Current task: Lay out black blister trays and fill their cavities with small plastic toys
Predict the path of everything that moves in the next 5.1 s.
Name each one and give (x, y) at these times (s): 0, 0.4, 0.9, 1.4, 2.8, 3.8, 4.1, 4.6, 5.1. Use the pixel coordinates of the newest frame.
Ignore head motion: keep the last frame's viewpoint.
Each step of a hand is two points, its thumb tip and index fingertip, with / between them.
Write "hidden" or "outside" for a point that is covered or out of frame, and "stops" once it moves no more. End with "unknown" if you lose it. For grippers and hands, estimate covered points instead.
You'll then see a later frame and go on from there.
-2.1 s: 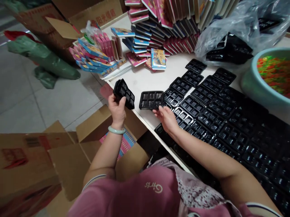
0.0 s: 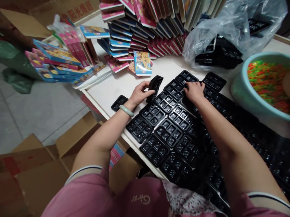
stack of black blister trays: (155, 88) (122, 80) (114, 94) (110, 99) (125, 96) (145, 75) (155, 76) (140, 77) (134, 74)
black blister tray: (121, 104) (121, 104) (120, 116) (124, 118) stops
left hand: (155, 92)/(153, 87) (123, 83)/(118, 80) (116, 99)/(112, 96) (111, 102)/(106, 99) (127, 108)/(125, 105) (147, 85)/(144, 82) (155, 83)/(153, 81) (143, 87)/(139, 84) (137, 85)/(133, 82)
right hand: (185, 88)/(185, 84) (176, 91)/(175, 86) (131, 117)/(129, 115) (134, 117)/(132, 118) (125, 107)/(128, 103) (153, 73)/(154, 75) (155, 77)/(158, 82) (158, 77)/(158, 78) (156, 87)/(158, 90)

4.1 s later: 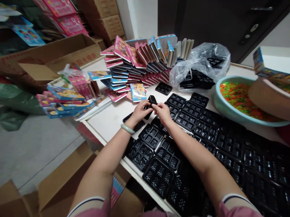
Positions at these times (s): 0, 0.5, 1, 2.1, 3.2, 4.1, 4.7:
stack of black blister trays: (151, 104) (139, 106) (134, 104) (123, 109) (126, 114) (137, 117) (85, 136)
black blister tray: (164, 89) (164, 89) (164, 89) (164, 89) (161, 96) stops
black blister tray: hidden (155, 96) (155, 96) (154, 97) (155, 105) stops
black blister tray: hidden hidden (149, 110) (144, 116) stops
left hand: (153, 109)/(150, 107) (142, 114)/(139, 112) (137, 113)/(134, 110) (126, 116)/(123, 114) (128, 119)/(125, 115) (139, 126)/(137, 124) (91, 140)/(87, 139)
right hand: (152, 105)/(155, 108) (154, 103)/(154, 104) (154, 111)/(156, 114) (151, 104)/(151, 98) (160, 105)/(158, 101) (137, 122)/(144, 124) (106, 143)/(109, 143)

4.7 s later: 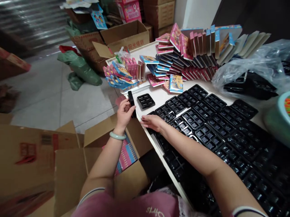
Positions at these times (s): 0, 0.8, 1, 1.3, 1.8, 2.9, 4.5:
stack of black blister trays: (131, 102) (140, 87) (146, 88) (143, 95) (141, 90) (187, 99) (180, 91)
black blister tray: (146, 101) (146, 101) (146, 101) (145, 102) (143, 105) (147, 108) (147, 108)
black blister tray: hidden (161, 96) (161, 96) (159, 97) (152, 100) (157, 101) (157, 101)
left hand: (135, 107)/(132, 106) (143, 97)/(141, 97) (147, 95)/(145, 94) (145, 102)/(142, 101) (142, 97)/(140, 96) (180, 110)/(179, 106) (168, 95)/(169, 95)
right hand: (143, 114)/(145, 114) (163, 97)/(166, 103) (157, 101)/(159, 103) (157, 104)/(155, 101) (159, 100)/(155, 97) (182, 104)/(184, 108) unknown

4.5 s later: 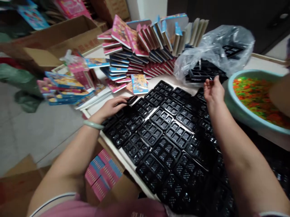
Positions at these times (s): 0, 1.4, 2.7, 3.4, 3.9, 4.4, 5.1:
stack of black blister trays: (132, 100) (127, 100) (131, 100) (134, 98) (223, 132) stops
black blister tray: hidden (162, 102) (162, 106) (165, 105) (203, 139) outside outside
left hand: (125, 106)/(127, 105) (124, 106)/(131, 106) (122, 104)/(129, 104) (126, 98)/(129, 97) (189, 140)/(193, 119) unknown

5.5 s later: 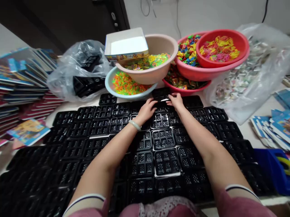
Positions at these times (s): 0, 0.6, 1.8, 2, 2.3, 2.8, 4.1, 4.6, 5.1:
left hand: (155, 108)/(158, 102) (153, 99)/(157, 97) (158, 99)/(159, 100) (158, 99)/(159, 100) (158, 99)/(160, 100) (158, 100)/(160, 100) (155, 104)/(157, 102) (140, 85)/(142, 85) (138, 91)/(137, 91)
right hand: (169, 95)/(172, 95) (167, 95)/(169, 94) (170, 96)/(170, 95) (170, 96)/(169, 96) (170, 96)/(168, 96) (167, 97)/(166, 97) (171, 94)/(168, 95) (169, 79)/(172, 78) (175, 82)/(174, 80)

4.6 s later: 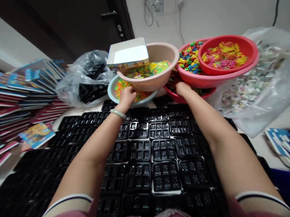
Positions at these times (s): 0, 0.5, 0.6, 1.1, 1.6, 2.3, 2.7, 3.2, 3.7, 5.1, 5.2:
small dark toy packet: hidden (177, 88) (177, 88) (172, 90) (167, 90) hidden hidden hidden hidden hidden hidden
left hand: (140, 92)/(141, 92) (138, 97)/(137, 97) (136, 95)/(134, 95) (156, 109)/(158, 105) (158, 99)/(160, 100) (153, 108)/(156, 107) (153, 110)/(155, 109) (158, 108)/(160, 107) (158, 110)/(160, 110) (151, 111)/(153, 112) (151, 111)/(153, 112)
right hand: (169, 86)/(173, 84) (176, 89)/(175, 87) (176, 90)/(175, 88) (171, 91)/(169, 90) (168, 93)/(165, 87) (161, 98)/(161, 97) (161, 99)/(158, 98) unknown

